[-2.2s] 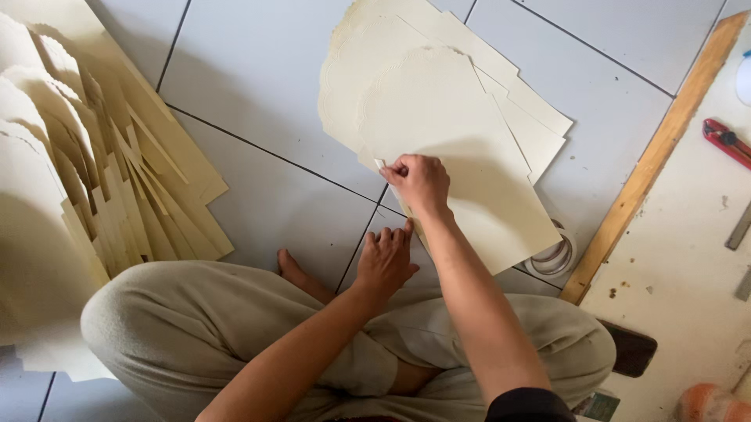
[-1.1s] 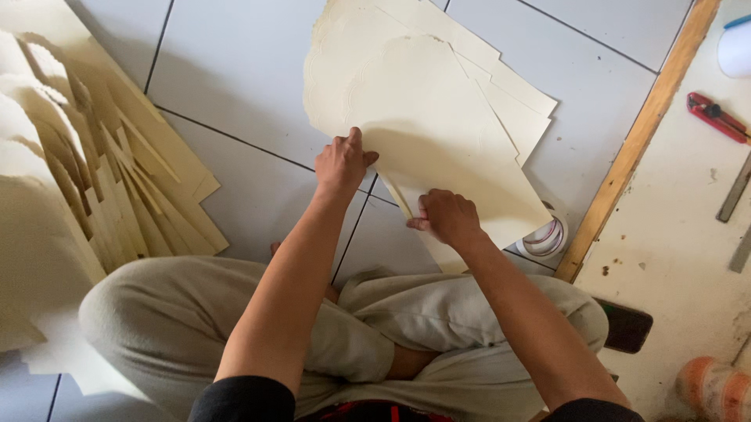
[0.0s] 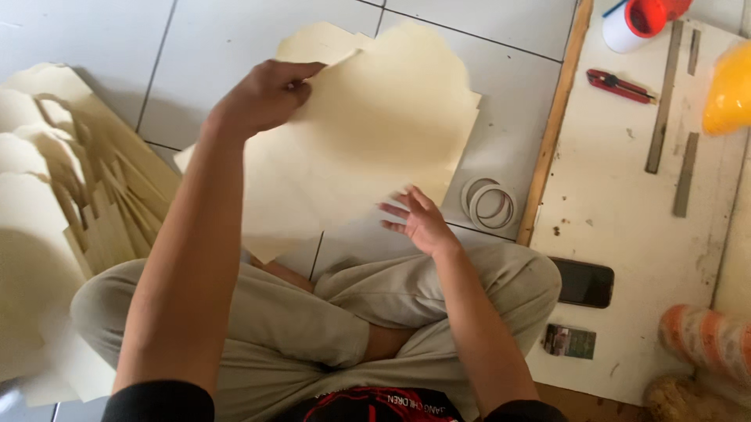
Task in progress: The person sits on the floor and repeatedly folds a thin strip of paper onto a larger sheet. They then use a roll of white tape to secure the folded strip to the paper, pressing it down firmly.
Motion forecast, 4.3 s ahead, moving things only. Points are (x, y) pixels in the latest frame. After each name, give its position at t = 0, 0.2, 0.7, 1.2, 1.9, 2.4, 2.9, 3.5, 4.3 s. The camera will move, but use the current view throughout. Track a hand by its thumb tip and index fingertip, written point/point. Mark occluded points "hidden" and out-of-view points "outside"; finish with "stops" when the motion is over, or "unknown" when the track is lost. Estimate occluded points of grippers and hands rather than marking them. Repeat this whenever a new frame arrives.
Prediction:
cream paper sheet with scalloped end: (346, 143) (358, 148) (359, 155) (362, 145) (371, 137) (372, 133) (370, 133) (367, 129) (375, 134)
left hand: (296, 90)/(333, 84) (350, 109)/(342, 53) (355, 214)/(354, 220) (357, 206)/(352, 202) (332, 185)/(325, 168) (363, 225)/(363, 193) (364, 225)/(361, 198) (337, 175)/(321, 176) (337, 180)/(333, 174)
right hand: (409, 196)/(401, 185) (402, 196)/(403, 201) (383, 229)/(391, 241) (375, 206)/(373, 206) (372, 202)/(379, 198) (376, 199)/(381, 198) (335, 178)/(352, 177) (342, 169)/(348, 167) (398, 203)/(397, 202)

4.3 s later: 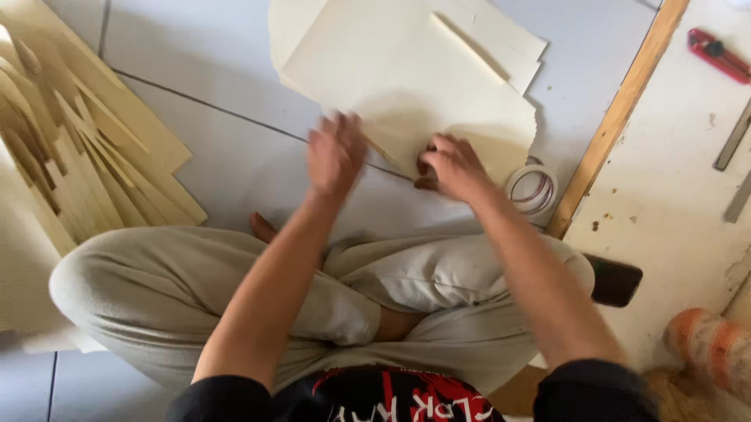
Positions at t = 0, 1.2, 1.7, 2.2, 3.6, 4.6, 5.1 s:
cream paper sheet with scalloped end: (411, 84) outside outside stops
cream paper sheet with scalloped end: hidden (404, 63) (397, 72) (406, 99) (406, 91) (419, 93) (411, 92)
left hand: (356, 137)/(352, 128) outside unknown
right hand: (427, 175)/(426, 173) (447, 178)/(471, 154) (376, 155)/(388, 118) (395, 213)/(402, 173) (386, 166)/(393, 162) (391, 156)/(398, 154) (362, 133)/(383, 139)

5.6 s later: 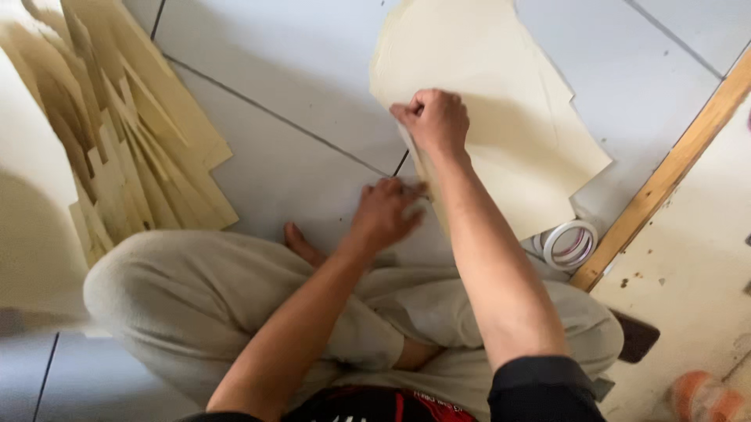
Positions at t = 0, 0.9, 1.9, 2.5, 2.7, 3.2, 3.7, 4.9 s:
cream paper sheet with scalloped end: (483, 123) (472, 130) (457, 154) (456, 134) (433, 142) (441, 149) (448, 123) (491, 129)
left hand: (416, 206)/(414, 183) (390, 115)/(382, 109) (411, 170)/(376, 154) (455, 198)/(454, 153) (438, 212)/(436, 197) (421, 210)/(423, 207) (408, 193)/(410, 191) (429, 218)/(442, 189)
right hand: (396, 112)/(411, 120) (432, 202)/(449, 200) (509, 193)/(532, 190) (429, 213)/(429, 205) (412, 231)/(411, 213) (449, 231)/(453, 217) (444, 200)/(448, 203) (452, 198)/(458, 193)

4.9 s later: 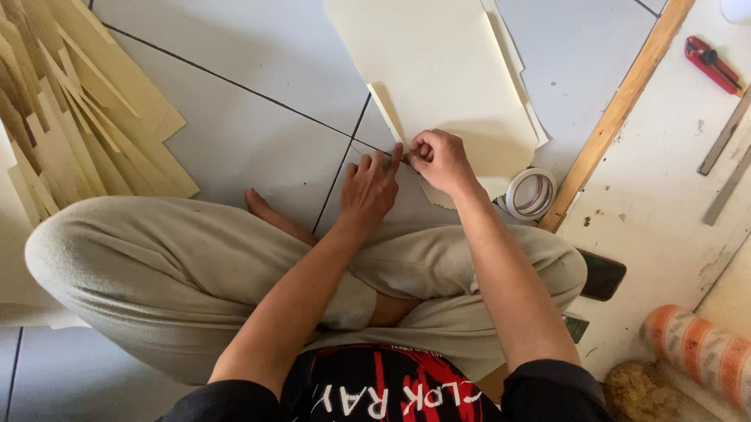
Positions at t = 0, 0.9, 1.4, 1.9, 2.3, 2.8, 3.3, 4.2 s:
cream paper sheet with scalloped end: (440, 82) (428, 71) (436, 76) (441, 79) (453, 96) (205, 115) outside outside
cream paper sheet with scalloped end: (490, 71) (490, 71) (490, 71) (490, 71) (490, 71) (490, 71) (490, 71) (426, 120)
left hand: (391, 178)/(399, 147) (384, 165)/(390, 140) (370, 92)/(353, 82) (374, 93)/(358, 86) (399, 139)/(379, 131) (178, 146)/(140, 98) outside (32, 249)/(35, 227)
right hand: (411, 155)/(416, 150) (367, 85)/(379, 90) (383, 122)/(403, 115) (415, 175)/(430, 171) (381, 206)/(396, 196) (460, 164)/(478, 164) (429, 167)/(441, 162) (368, 149)/(379, 116)

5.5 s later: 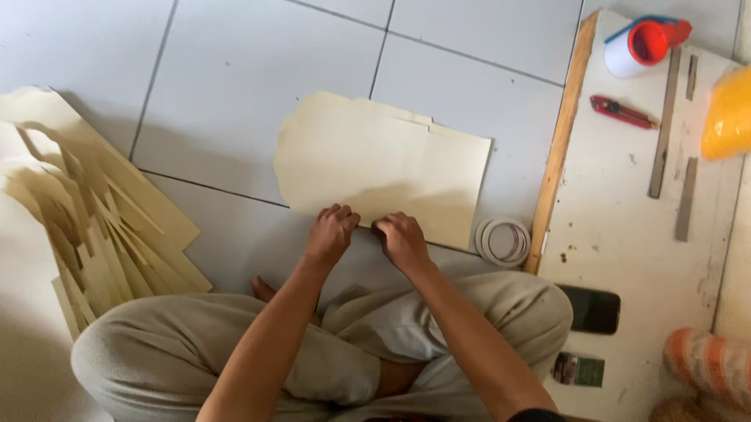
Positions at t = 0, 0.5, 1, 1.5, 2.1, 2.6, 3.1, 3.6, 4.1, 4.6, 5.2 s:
cream paper sheet with scalloped end: (381, 170) (381, 174) (381, 174) (381, 178) (381, 170) (379, 171) (375, 169) (378, 171) (383, 182) (395, 195) (50, 244)
left hand: (350, 219)/(354, 227) (347, 217)/(341, 199) (374, 260)/(371, 229) (358, 262)/(349, 226) (358, 267)/(338, 223) (358, 265)/(336, 222) (357, 264)/(326, 218) (356, 265)/(314, 217) (353, 270)/(313, 218) (353, 265)/(317, 239) (95, 350)/(83, 337)
right hand: (379, 226)/(377, 232) (377, 227)/(385, 223) (381, 227)/(387, 223) (377, 229)/(387, 225) (396, 234)/(401, 228) (390, 233)/(399, 231) (338, 219)/(350, 217) (318, 210)/(347, 215) (338, 230)/(352, 219) (360, 241)/(359, 240) (426, 239)/(428, 240)

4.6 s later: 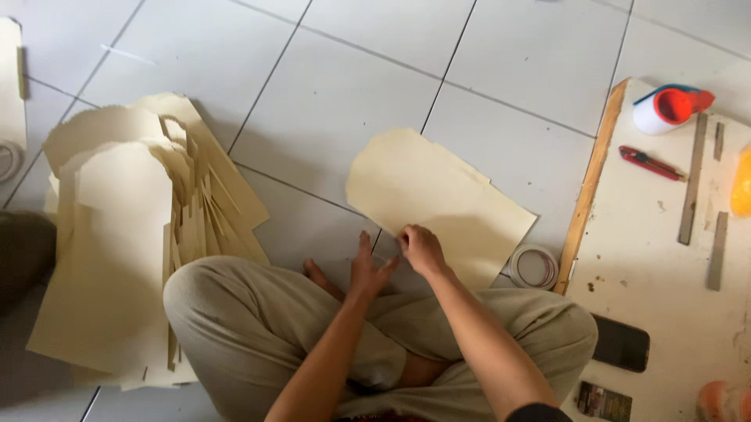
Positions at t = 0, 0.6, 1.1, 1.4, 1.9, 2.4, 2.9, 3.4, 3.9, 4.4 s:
cream paper sheet with scalloped end: (437, 205) (202, 170) (247, 261) (333, 242) (399, 198) (395, 193) (397, 189) (402, 188) (433, 188) (430, 184)
left hand: (394, 256)/(364, 232) (204, 258)/(197, 249) (183, 250)/(189, 248) (324, 185)/(338, 173) (408, 253)/(410, 244) (394, 248)/(395, 251) (390, 243)/(387, 246) (388, 233)/(375, 216) (404, 252)/(411, 227) (409, 251)/(412, 223)
right hand: (402, 239)/(401, 239) (462, 240)/(464, 243) (430, 231)/(410, 217) (405, 254)/(416, 282) (443, 233)/(452, 246) (412, 256)/(414, 241) (412, 249)/(416, 248) (415, 243)/(420, 240) (426, 229)/(429, 230) (423, 229)/(426, 231)

